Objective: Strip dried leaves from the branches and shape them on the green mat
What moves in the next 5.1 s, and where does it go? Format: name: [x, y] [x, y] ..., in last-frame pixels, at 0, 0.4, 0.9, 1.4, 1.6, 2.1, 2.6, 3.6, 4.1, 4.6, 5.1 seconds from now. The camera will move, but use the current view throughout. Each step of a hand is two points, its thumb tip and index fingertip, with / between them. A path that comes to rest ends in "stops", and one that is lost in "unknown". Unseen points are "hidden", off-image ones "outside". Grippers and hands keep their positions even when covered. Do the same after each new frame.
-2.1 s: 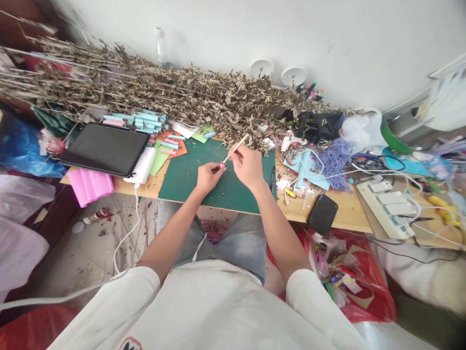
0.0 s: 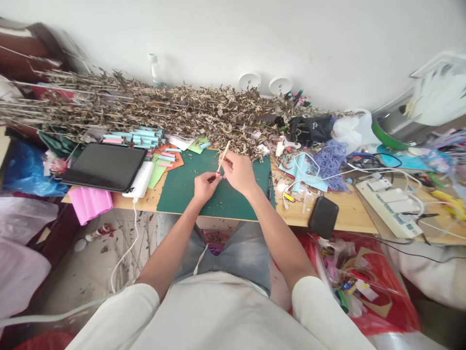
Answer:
thin wooden stick: [224, 156] [226, 158] [223, 156] [268, 153] [261, 177] [249, 175] stops
pink paper tube: [218, 175] [218, 175] [218, 175] [218, 172] [212, 168] [203, 170] [200, 172] stops
small pinch of dried leaves: hidden hidden hidden hidden hidden hidden hidden [251, 165] [242, 170] [233, 174] [229, 180]
left hand: [221, 177]/[221, 177] [220, 177]/[221, 177] [221, 177]/[221, 177] [220, 176]/[220, 176] [216, 171]/[217, 174] [201, 174]/[201, 171] [197, 175]/[199, 172] [195, 177]/[195, 169] [224, 179]/[224, 169] [234, 177]/[232, 173] [231, 184]/[232, 173]
right hand: [222, 162]/[217, 163] [222, 162]/[218, 163] [222, 161]/[218, 162] [264, 150]/[258, 150] [259, 173]/[259, 173] [254, 172]/[256, 166] [248, 168]/[249, 160] [255, 165]/[251, 162] [247, 170]/[245, 167] [234, 178]/[236, 172] [231, 184]/[230, 183]

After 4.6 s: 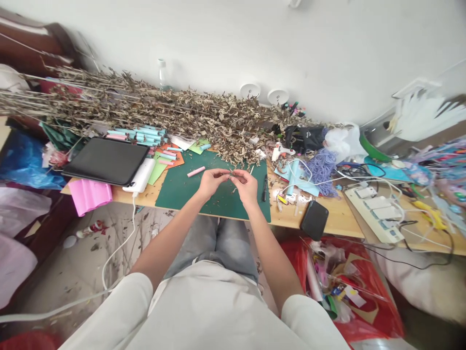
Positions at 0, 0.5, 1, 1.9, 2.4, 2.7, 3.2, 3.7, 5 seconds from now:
small pinch of dried leaves: [231, 173] [227, 179] [223, 176] [225, 178] [223, 175] [221, 176] [223, 177] stops
left hand: [232, 176]/[230, 173] [229, 183]/[230, 173] [224, 178]/[223, 176] [226, 180]/[225, 177] [224, 176]/[224, 174] [221, 176]/[222, 174] [222, 177]/[224, 176] stops
right hand: [232, 177]/[234, 172] [228, 183]/[228, 182] [243, 186]/[238, 181] [227, 180]/[226, 177] [224, 176]/[223, 174] [224, 177]/[223, 175] [226, 177]/[225, 175] [226, 178]/[227, 174] [226, 179]/[225, 179]

